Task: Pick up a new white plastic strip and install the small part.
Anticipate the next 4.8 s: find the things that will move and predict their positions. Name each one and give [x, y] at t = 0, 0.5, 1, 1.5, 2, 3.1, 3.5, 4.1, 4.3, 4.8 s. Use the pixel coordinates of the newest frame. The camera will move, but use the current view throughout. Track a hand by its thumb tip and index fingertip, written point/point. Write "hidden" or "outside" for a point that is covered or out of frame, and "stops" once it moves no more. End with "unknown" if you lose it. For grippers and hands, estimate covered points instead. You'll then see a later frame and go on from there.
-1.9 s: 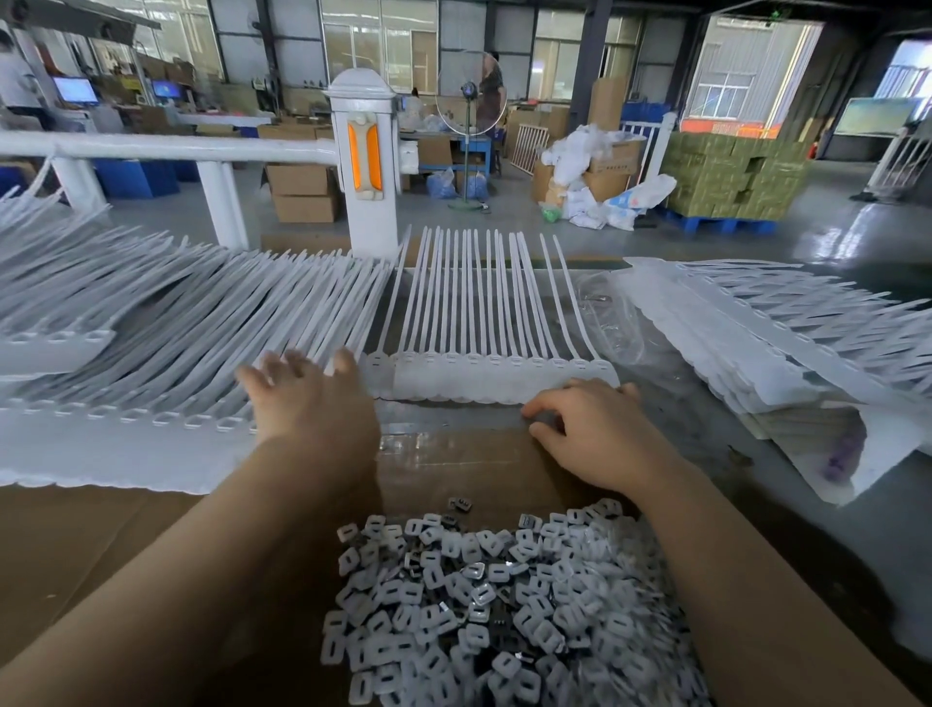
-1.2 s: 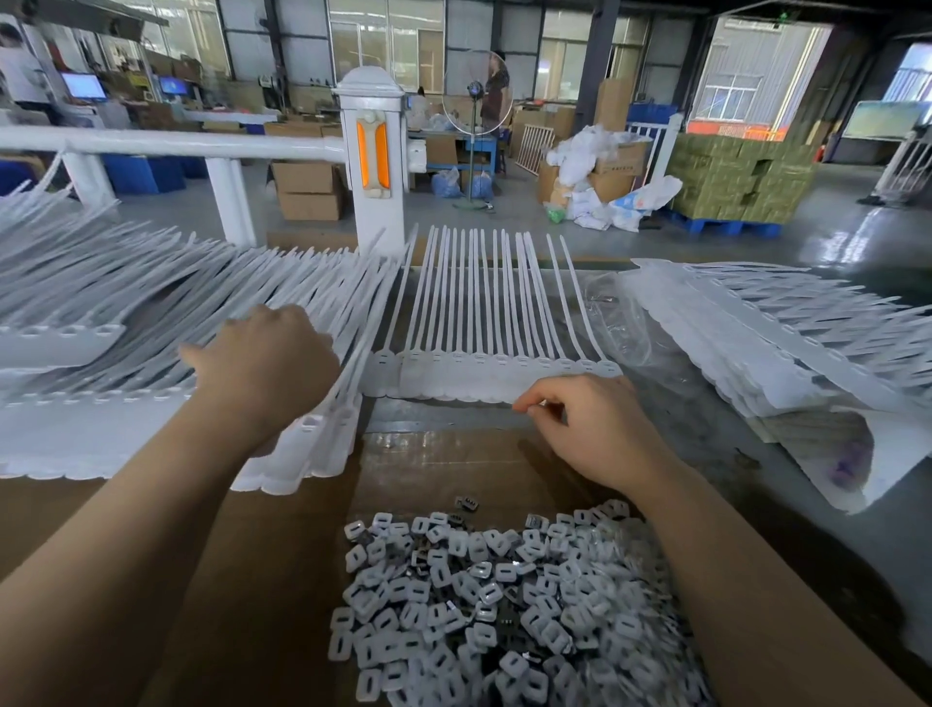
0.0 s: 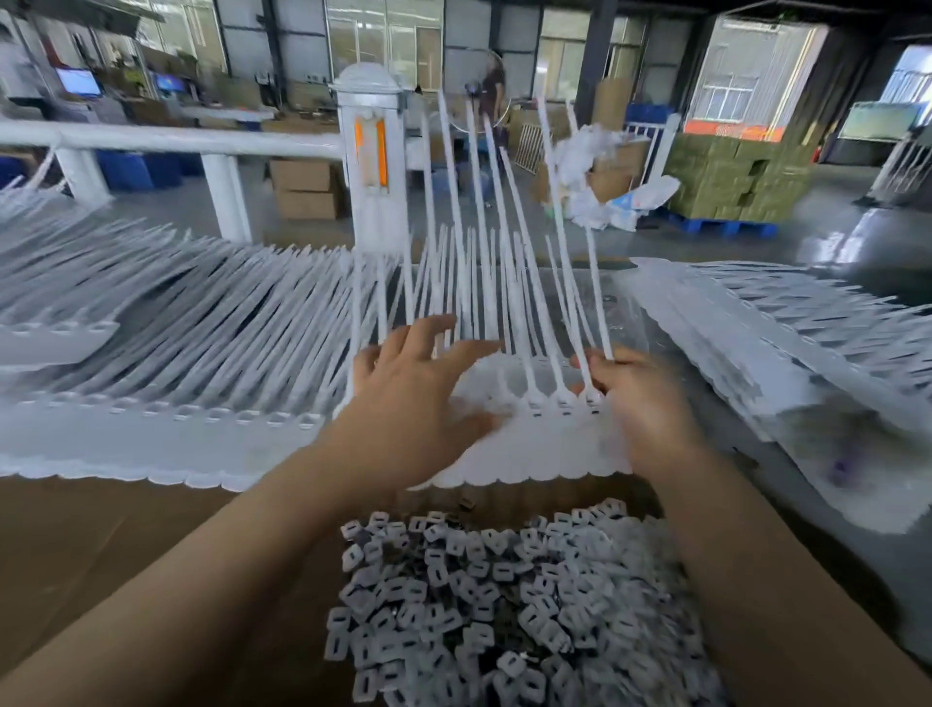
white plastic seal strip: [495, 401] [498, 424] [472, 434] [459, 453] [489, 457] [479, 457] [480, 458] [480, 459] [479, 459] [488, 463]
small metal clip: [466, 504] [466, 504] [466, 504] [464, 488] [477, 423] [397, 447] hidden hidden hidden hidden
left hand: [503, 411]/[497, 335] [474, 478]/[479, 397] [453, 465]/[471, 409] [460, 492]/[488, 430] [467, 419]/[472, 421] [398, 433]/[389, 437] [403, 437]/[383, 440] [404, 424]/[381, 436] [404, 433]/[384, 437] [482, 519]/[486, 511]
right hand: [588, 351]/[567, 359] [603, 389]/[604, 370] [473, 488]/[457, 485] [460, 483]/[457, 483] [481, 423]/[481, 428] [476, 420]/[468, 428] stops

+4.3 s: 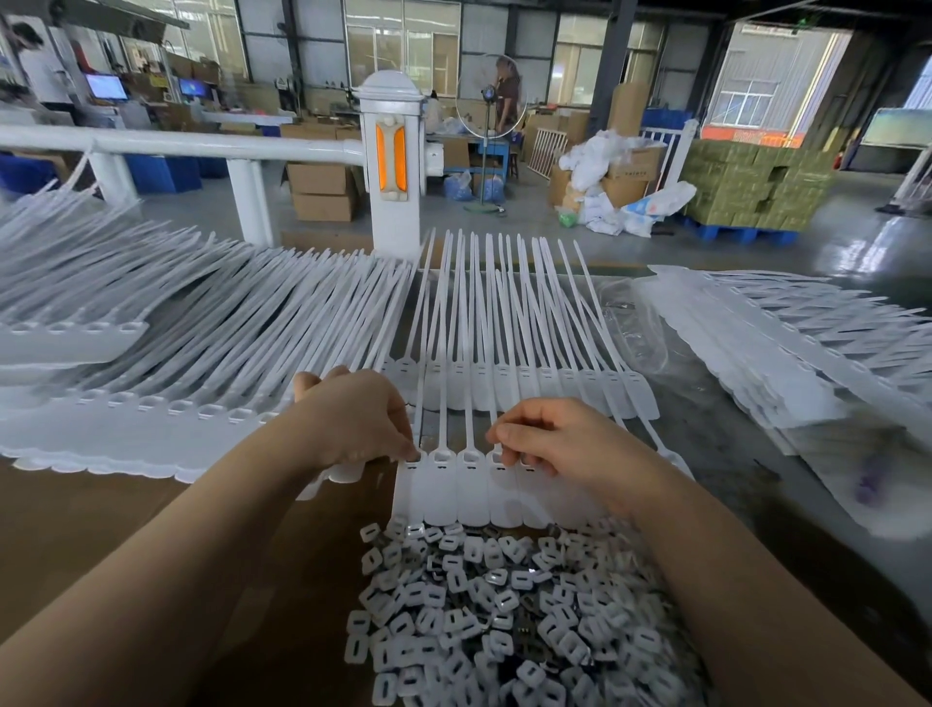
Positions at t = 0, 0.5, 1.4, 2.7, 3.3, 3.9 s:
small white plastic cap: hidden hidden [483, 422] [414, 451] [414, 455] hidden
left hand: [422, 437]/[402, 440] [501, 525]/[505, 517] [488, 421]/[480, 425] [417, 427]/[405, 434] [418, 439]/[400, 438] [524, 517]/[532, 519]

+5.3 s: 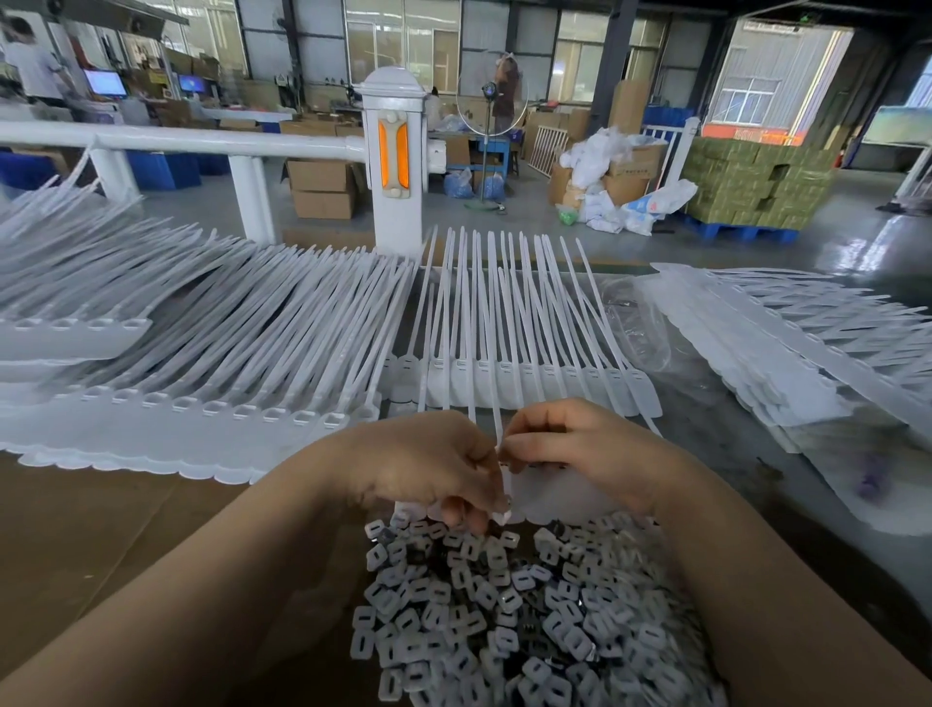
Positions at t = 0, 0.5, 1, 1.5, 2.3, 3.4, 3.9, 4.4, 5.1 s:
white plastic seal strip: [518, 478] [518, 478] [518, 478] [518, 478] [500, 464] stops
small metal clip: [502, 506] [500, 472] [498, 445] [450, 428] hidden hidden hidden hidden hidden
small white plastic cap: hidden hidden hidden hidden hidden hidden [470, 431] [448, 435] [496, 438]
left hand: [507, 502]/[491, 510] [502, 481]/[488, 492] [490, 437]/[487, 449] [455, 414]/[447, 425] [448, 443]/[441, 443] [521, 536]/[527, 535] [467, 422]/[469, 415] [442, 425]/[446, 433] [489, 431]/[488, 436]
right hand: [497, 445]/[495, 455] [498, 462]/[496, 464] [498, 437]/[495, 442] [504, 432]/[490, 441] [504, 433]/[487, 444] [501, 432]/[488, 445] [505, 434]/[489, 445] [507, 433]/[491, 446] [495, 429]/[489, 434]

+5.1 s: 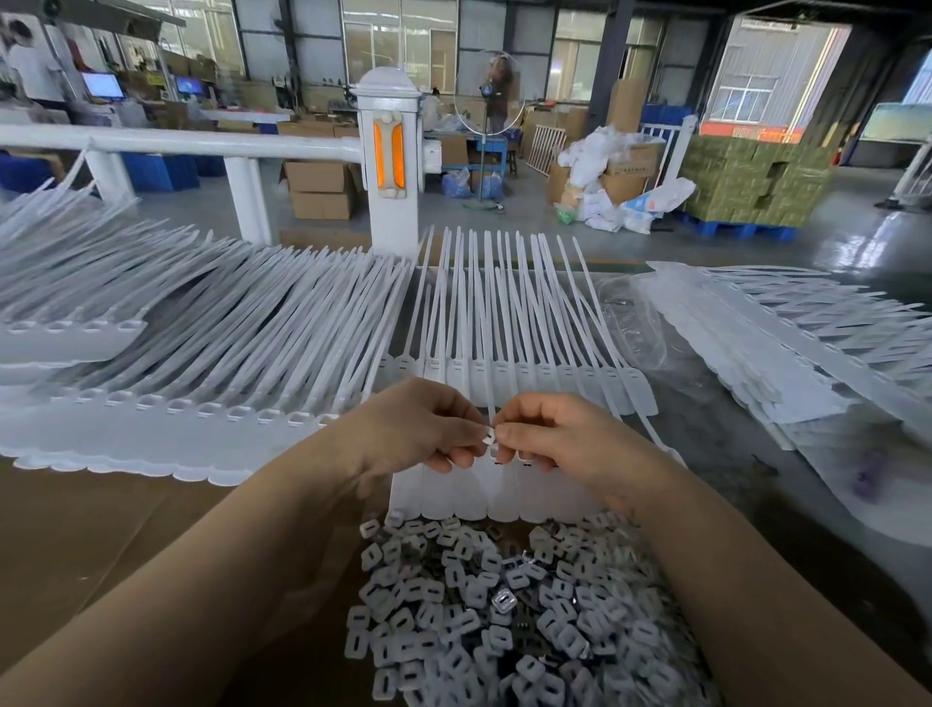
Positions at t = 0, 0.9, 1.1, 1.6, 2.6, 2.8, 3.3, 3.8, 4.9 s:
small white plastic cap: [491, 437] [440, 448] [440, 451] [440, 452] [441, 452] hidden hidden hidden hidden
left hand: [484, 430]/[483, 436] [431, 433]/[432, 443] [426, 435]/[430, 445] [438, 437]/[431, 445] [442, 443]/[435, 445] [468, 442]/[469, 439] [503, 536]/[506, 534] [491, 525]/[479, 535] [526, 539]/[519, 535]

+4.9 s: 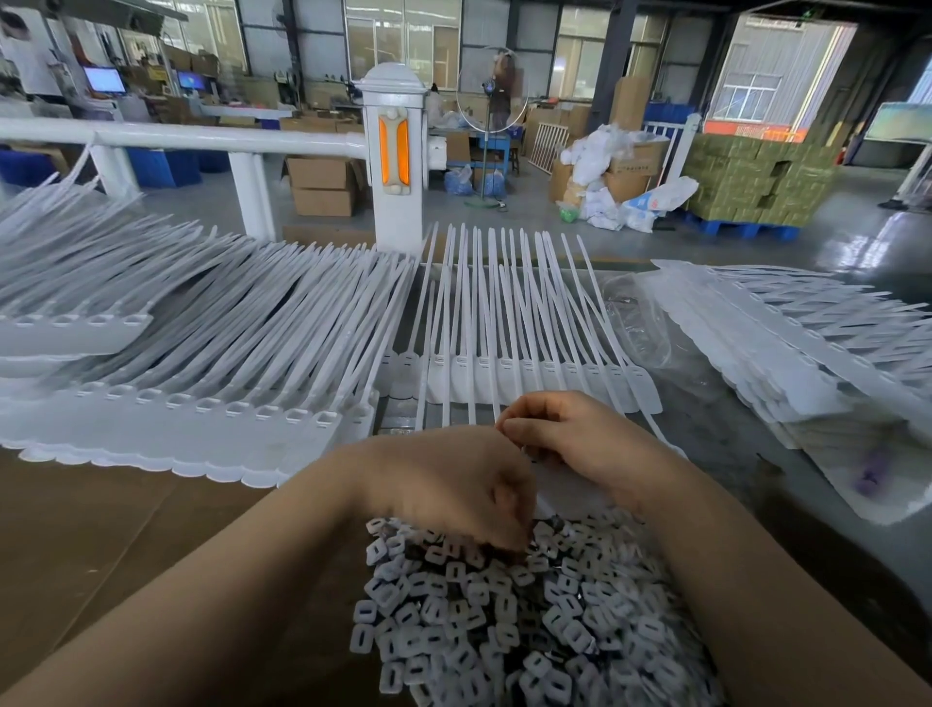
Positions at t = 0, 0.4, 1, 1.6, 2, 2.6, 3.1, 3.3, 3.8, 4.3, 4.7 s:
white plastic seal strip: [546, 474] [546, 474] [546, 474] [546, 474] [546, 474] [546, 474] [546, 474] [546, 474] [546, 474] [507, 461] [505, 462]
small metal clip: hidden [493, 437] [494, 450] [496, 488] [496, 468] [497, 438] [493, 432] [495, 431] [473, 438] hidden hidden
small metal clip: hidden hidden [494, 450] [503, 478] stops
left hand: [532, 536]/[526, 531] [487, 447]/[484, 435] [490, 476]/[492, 449] [491, 483]/[492, 463] [509, 489]/[498, 490] [492, 438]/[493, 426] [484, 419]/[486, 421] [492, 420]/[491, 434] [474, 418]/[471, 431] [482, 434]/[468, 446] [475, 433]/[475, 436]
right hand: [496, 424]/[491, 437] [496, 429]/[488, 436] [491, 449]/[492, 449] [506, 446]/[493, 439] [511, 439]/[494, 435] [489, 443]/[489, 432] [492, 433]/[493, 439] [491, 432]/[493, 437] [507, 435]/[498, 435] stops

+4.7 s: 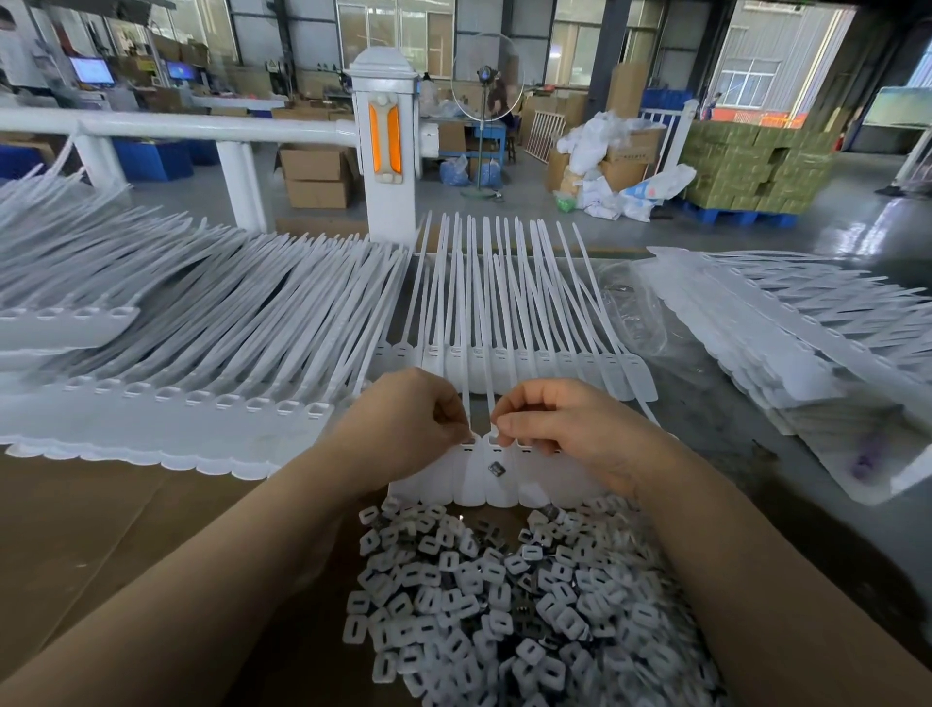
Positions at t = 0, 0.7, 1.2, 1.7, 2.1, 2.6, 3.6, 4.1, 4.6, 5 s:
small white plastic cap: hidden hidden [449, 512] [502, 418] [493, 408] [486, 415] [469, 437] hidden hidden hidden
left hand: [468, 424]/[468, 427] [442, 519]/[465, 506] [453, 504]/[459, 496] [503, 422]/[502, 414] [476, 405]/[479, 405] [482, 399]/[474, 414] [470, 423]/[459, 427] [469, 428]/[477, 431] [468, 436]/[481, 442] [471, 437]/[480, 443]

